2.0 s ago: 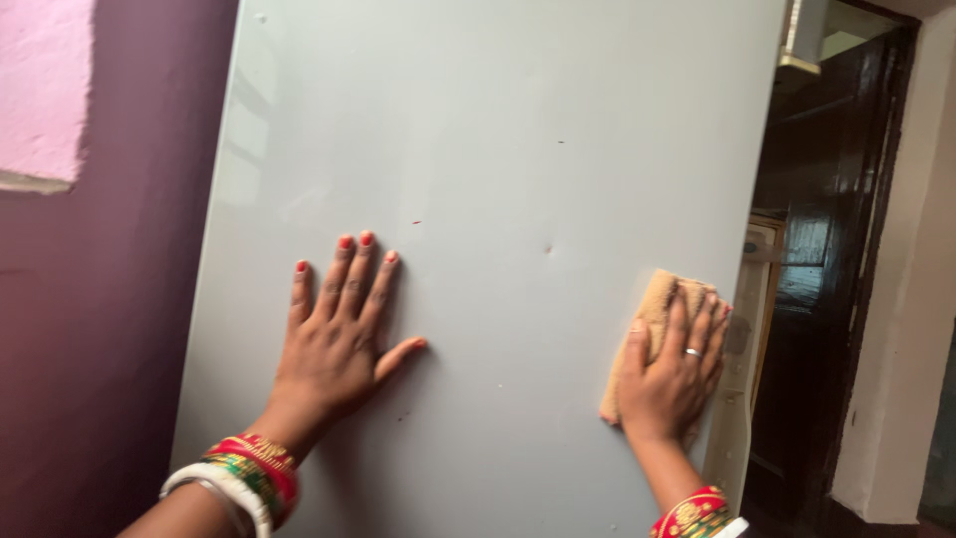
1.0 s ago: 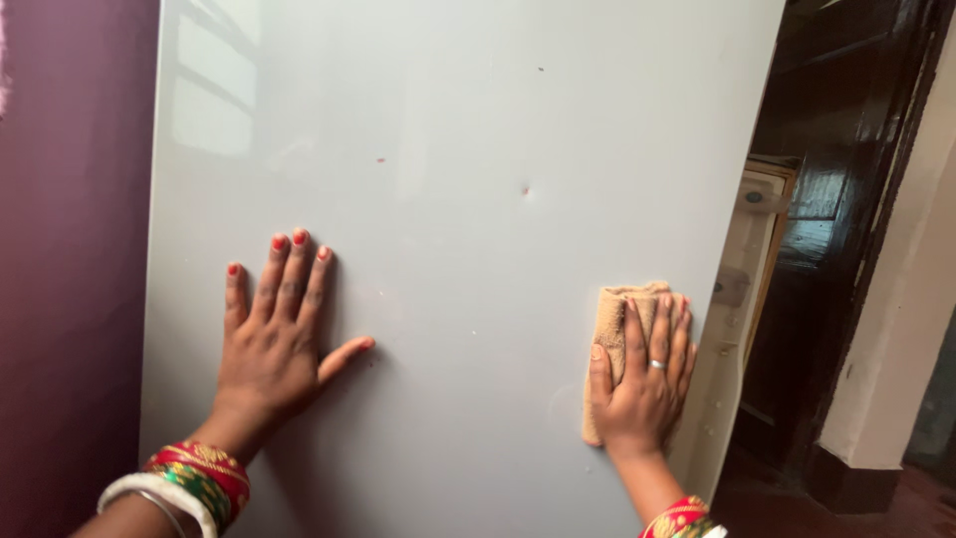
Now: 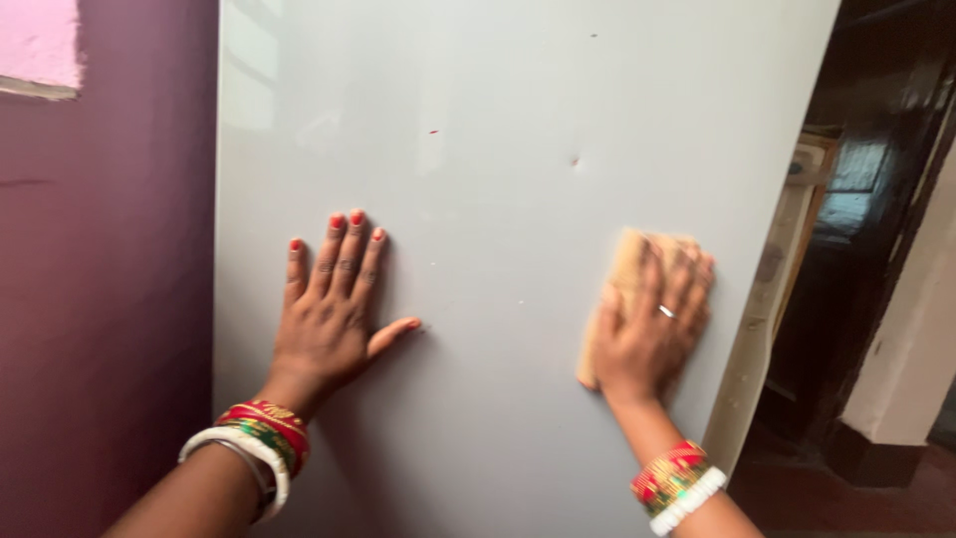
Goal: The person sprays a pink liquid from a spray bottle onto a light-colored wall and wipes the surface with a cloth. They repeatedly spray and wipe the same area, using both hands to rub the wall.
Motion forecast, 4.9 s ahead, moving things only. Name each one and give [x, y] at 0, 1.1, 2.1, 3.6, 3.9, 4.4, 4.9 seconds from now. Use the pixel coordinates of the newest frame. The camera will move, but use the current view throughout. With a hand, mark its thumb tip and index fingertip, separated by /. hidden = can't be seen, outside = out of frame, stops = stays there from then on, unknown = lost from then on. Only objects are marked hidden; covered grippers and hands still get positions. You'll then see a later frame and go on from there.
tan folded cloth: [639, 306] [675, 373] [357, 334] [306, 260] [377, 368] [295, 269] [450, 281]
left hand: [418, 324]/[373, 229] [479, 337]/[440, 254] [405, 361]/[369, 298] [361, 277]/[310, 211] [428, 384]/[394, 327] [352, 279]/[308, 216] [480, 302]/[474, 240]
right hand: [600, 300]/[643, 254] [648, 365]/[688, 324] [508, 310]/[511, 256] unknown

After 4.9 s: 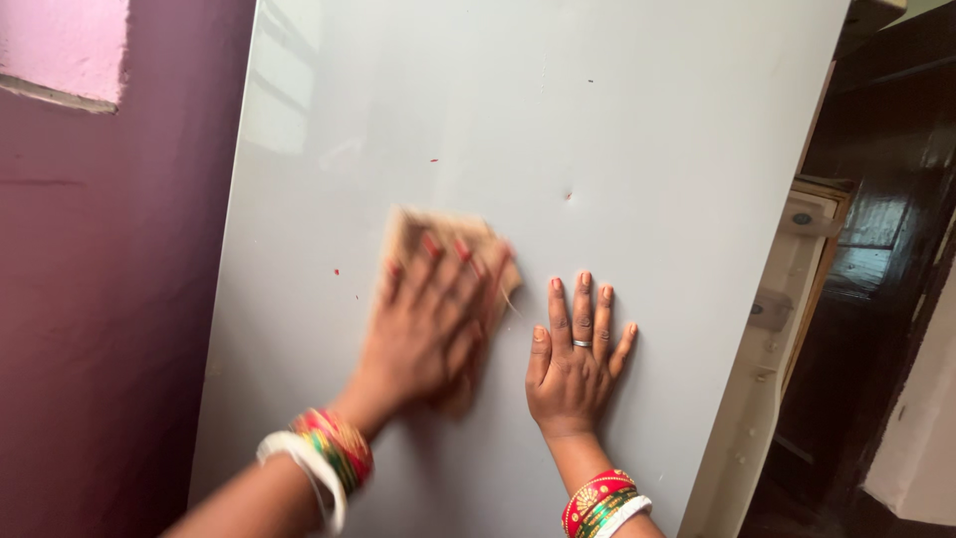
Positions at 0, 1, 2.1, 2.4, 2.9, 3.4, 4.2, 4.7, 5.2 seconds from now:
tan folded cloth: [445, 306] [543, 294] [676, 343] [633, 441] [511, 415] [572, 418] [631, 359] [533, 309] [660, 291]
left hand: [473, 329]/[471, 267] [458, 313]/[429, 235] [416, 371]/[380, 296] [407, 402]/[369, 327] [404, 408]/[370, 330] [376, 450]/[353, 376] [482, 285]/[434, 199] [481, 310]/[432, 209] [487, 311]/[434, 211]

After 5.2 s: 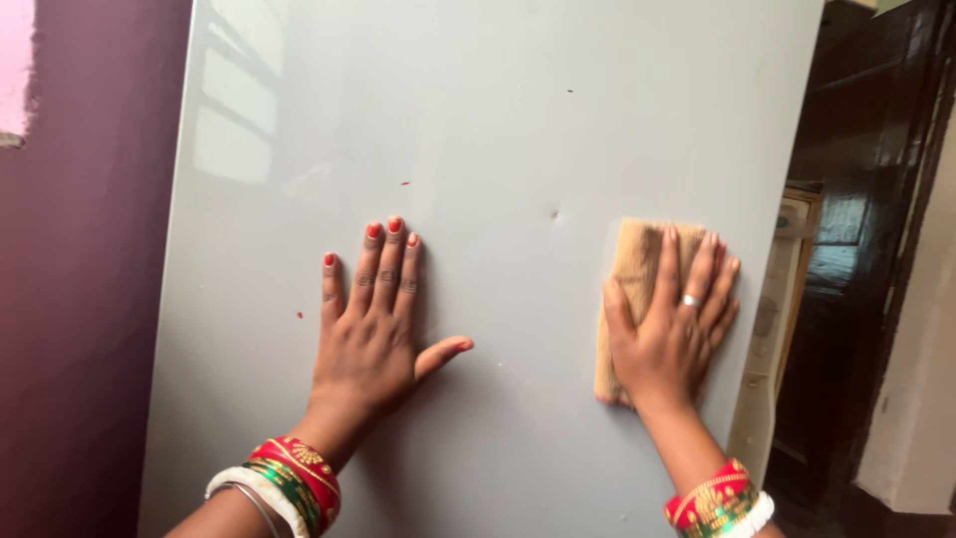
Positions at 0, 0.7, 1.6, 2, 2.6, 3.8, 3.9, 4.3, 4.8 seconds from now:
tan folded cloth: [654, 306] [667, 380] [697, 317] [476, 305] [543, 238] [338, 240] [323, 204] [281, 379] [265, 221]
left hand: [470, 341]/[406, 234] [462, 342]/[401, 236] [442, 296]/[407, 198] [436, 310]/[384, 197] [367, 325]/[318, 207] [373, 256]/[356, 170] [361, 221]/[336, 131] [331, 386]/[291, 318] [315, 234]/[267, 153]
right hand: [607, 288]/[668, 232] [629, 361]/[670, 304] [663, 292]/[707, 240] [427, 302]/[442, 232] [506, 219]/[546, 159] [434, 259]/[447, 193] stops

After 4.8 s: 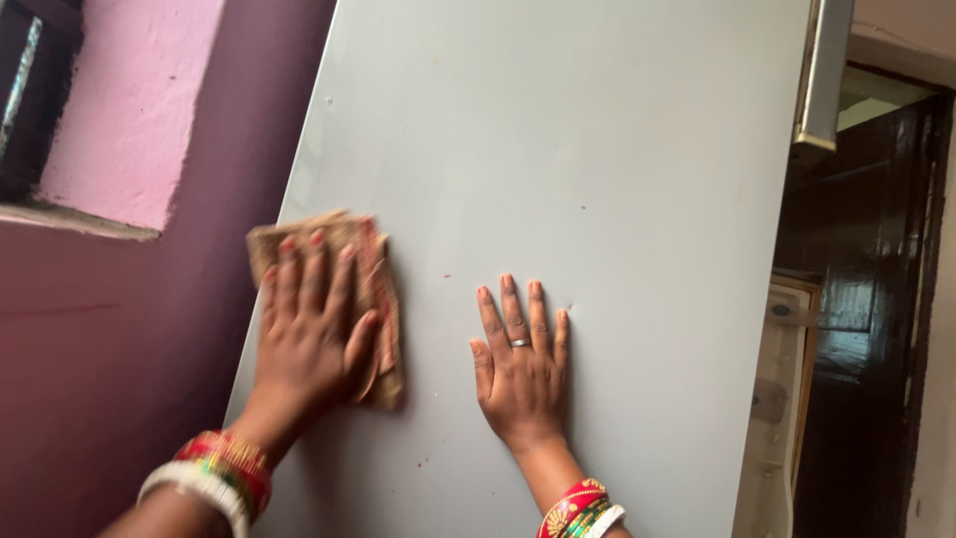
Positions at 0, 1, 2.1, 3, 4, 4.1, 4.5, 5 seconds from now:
tan folded cloth: [332, 303] [436, 312] [584, 228] [555, 264] [469, 429] [460, 445] [561, 536] outside
left hand: [371, 316]/[340, 249] [425, 325]/[378, 252] [492, 253]/[436, 186] [486, 264]/[451, 193] [453, 457]/[408, 358] [447, 480]/[403, 373] outside/[396, 494] outside
right hand: [474, 341]/[484, 289] [401, 308]/[417, 245] [551, 224]/[573, 166] [515, 256]/[531, 200] [424, 436]/[448, 379] [408, 459]/[429, 398] outside/[539, 483] outside

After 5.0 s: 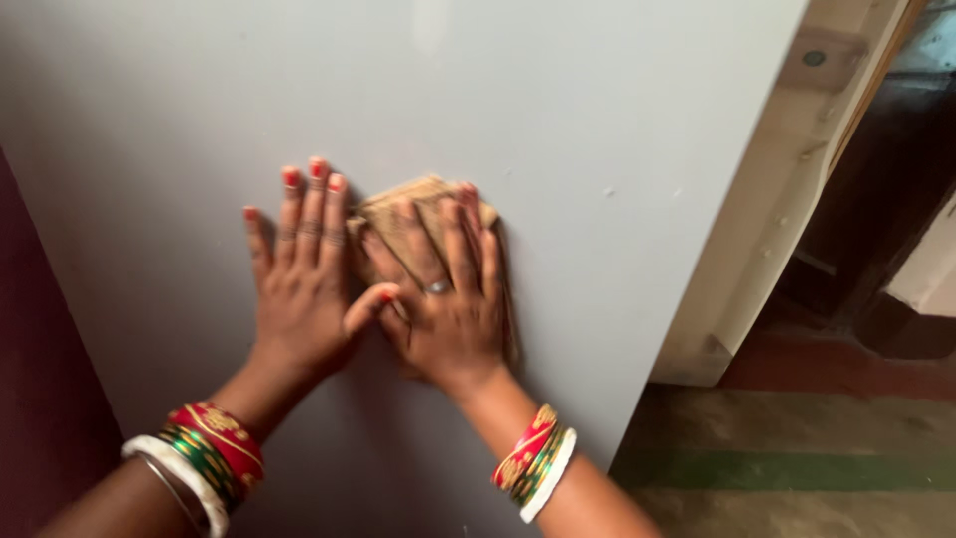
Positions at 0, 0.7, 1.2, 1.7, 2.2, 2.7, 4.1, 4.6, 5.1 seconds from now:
tan folded cloth: [433, 269] [447, 299] [550, 348] [466, 297] [311, 283] [385, 329] [355, 355] [287, 217] [434, 327]
left hand: [402, 283]/[332, 177] [389, 246]/[344, 156] [408, 341]/[358, 254] [507, 362]/[451, 272] [361, 299]/[282, 249] [422, 363]/[394, 296] [392, 367]/[357, 306] [323, 234]/[276, 163] [456, 348]/[454, 285]
right hand: [371, 290]/[366, 228] [393, 313]/[385, 255] [510, 334]/[574, 294] [500, 337]/[497, 267] [435, 332]/[473, 259] [506, 276]/[534, 217] [512, 278]/[528, 222] [511, 284]/[525, 226] [514, 288]/[528, 230]

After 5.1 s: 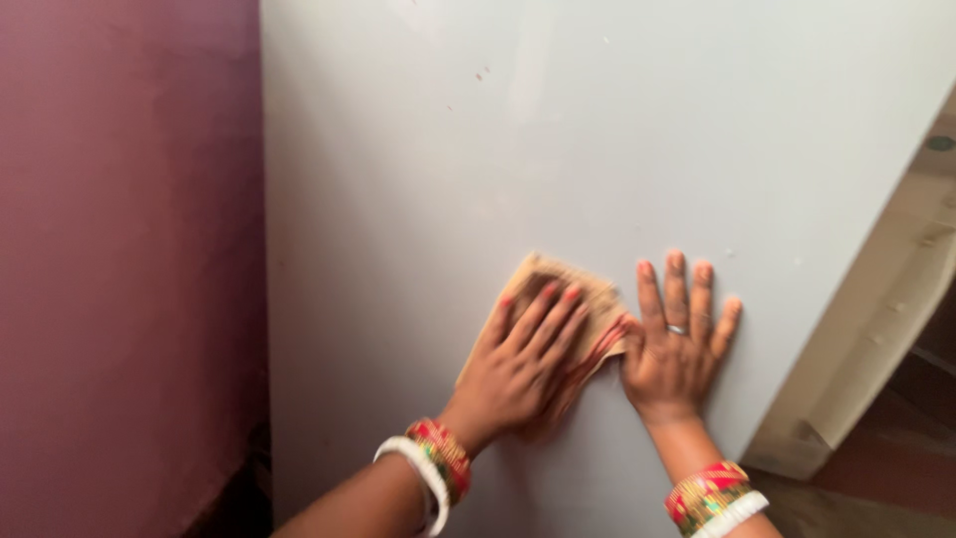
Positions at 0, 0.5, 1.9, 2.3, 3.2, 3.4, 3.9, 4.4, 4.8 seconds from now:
tan folded cloth: [545, 341] [362, 337] [622, 296] [674, 361] [635, 386] [538, 354] [666, 375] [519, 340] [463, 299]
left hand: [562, 363]/[569, 305] [399, 339]/[364, 282] [580, 296]/[541, 208] [514, 281]/[493, 198] [479, 327]/[456, 263] [474, 329]/[457, 264] [487, 341]/[459, 265] [575, 405]/[541, 318] [501, 329]/[476, 272]
right hand: [626, 315]/[645, 265] [624, 316]/[644, 267] [550, 283]/[592, 221] [617, 322]/[688, 281] [587, 349]/[660, 316] [483, 340]/[517, 289] [632, 337]/[705, 310] [570, 335]/[577, 282] [604, 346]/[637, 296]

